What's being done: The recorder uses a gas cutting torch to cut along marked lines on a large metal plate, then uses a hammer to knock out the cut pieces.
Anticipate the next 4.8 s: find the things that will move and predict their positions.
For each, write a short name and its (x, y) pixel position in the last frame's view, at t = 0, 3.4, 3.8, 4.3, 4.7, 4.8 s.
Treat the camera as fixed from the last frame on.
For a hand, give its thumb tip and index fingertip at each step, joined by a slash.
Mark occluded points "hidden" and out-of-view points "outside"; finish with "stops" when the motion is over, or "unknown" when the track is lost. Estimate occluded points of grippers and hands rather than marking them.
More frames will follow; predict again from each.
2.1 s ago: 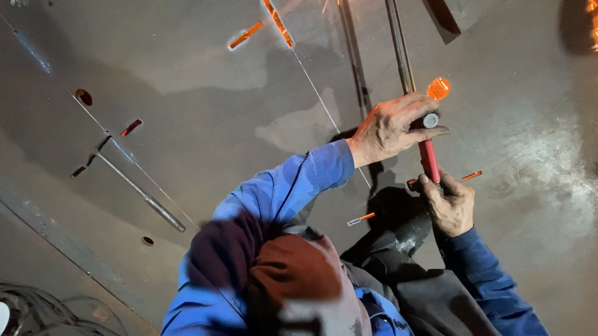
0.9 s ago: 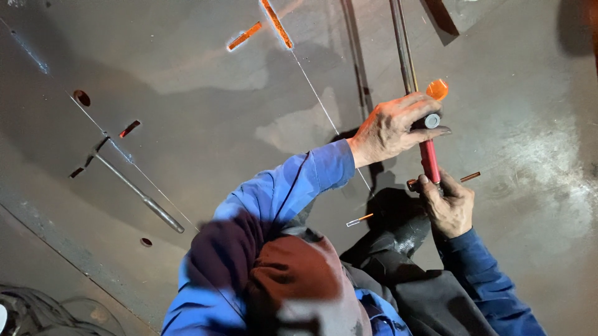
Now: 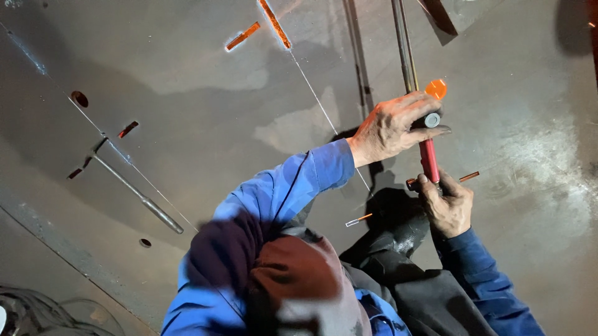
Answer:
gas cutting torch with red handle: (420, 116) (577, 237) outside outside outside outside
metal chipping hammer: (132, 189) (174, 159) (485, 79) (516, 47) (511, 37) (523, 40)
left hand: (444, 136)/(435, 113) (200, 164)/(196, 169) (338, 92)/(321, 90) (382, 50)/(358, 55) (366, 60)/(346, 68) (370, 64)/(354, 63)
right hand: (423, 179)/(427, 167) (561, 246)/(567, 226) (554, 262)/(544, 255) (551, 277)/(541, 278) (555, 275)/(552, 267) (558, 278)/(557, 266)

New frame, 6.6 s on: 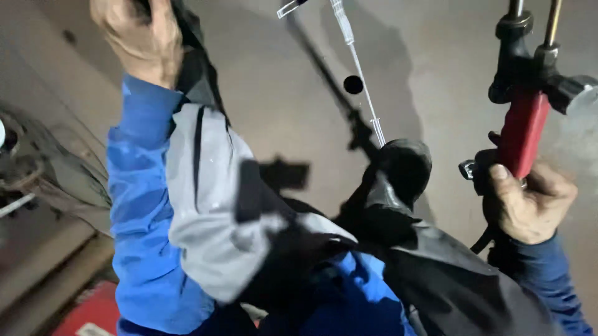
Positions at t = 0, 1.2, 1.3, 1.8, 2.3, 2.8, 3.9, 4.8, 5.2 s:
gas cutting torch with red handle: (530, 75) (467, 5) outside outside outside outside outside outside outside
right hand: (490, 176)/(492, 172) (476, 90)/(483, 72) (481, 77)/(485, 60) (467, 60)/(468, 61) (449, 59)/(456, 54) (448, 63)/(456, 58) (449, 62)/(458, 42) (445, 66)/(452, 50) (446, 66)/(452, 47)

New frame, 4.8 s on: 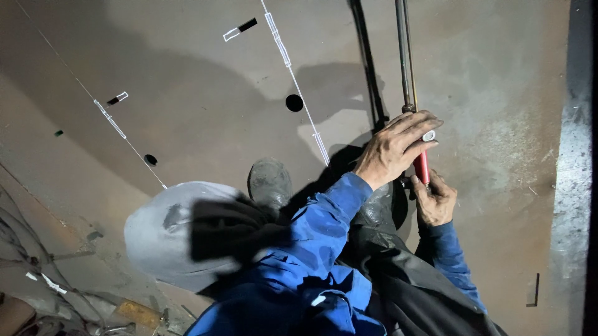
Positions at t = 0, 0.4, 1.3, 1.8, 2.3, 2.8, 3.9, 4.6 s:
left hand: (430, 144)/(437, 123) (430, 145)/(434, 129) (427, 146)/(431, 131) (425, 147)/(430, 132) (425, 146)/(429, 131) (424, 147)/(427, 132) (428, 144)/(428, 127) (428, 145)/(428, 126)

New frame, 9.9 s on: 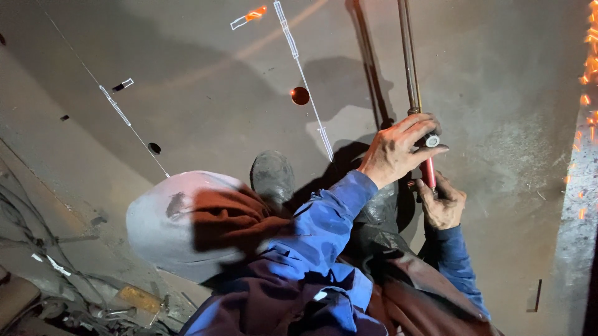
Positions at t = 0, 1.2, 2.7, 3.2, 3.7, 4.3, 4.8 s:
gas cutting torch with red handle: (419, 125) (419, 124) (419, 118) (458, 160) (435, 174) (434, 181) (435, 192)
left hand: (441, 149)/(432, 127) (442, 149)/(433, 125) (431, 146)/(446, 122) unknown
right hand: (420, 183)/(428, 168) (419, 183)/(429, 168) (411, 174)/(415, 166) (424, 201)/(428, 202) (398, 204)/(403, 203) (397, 207)/(408, 202) (398, 216)/(411, 209)

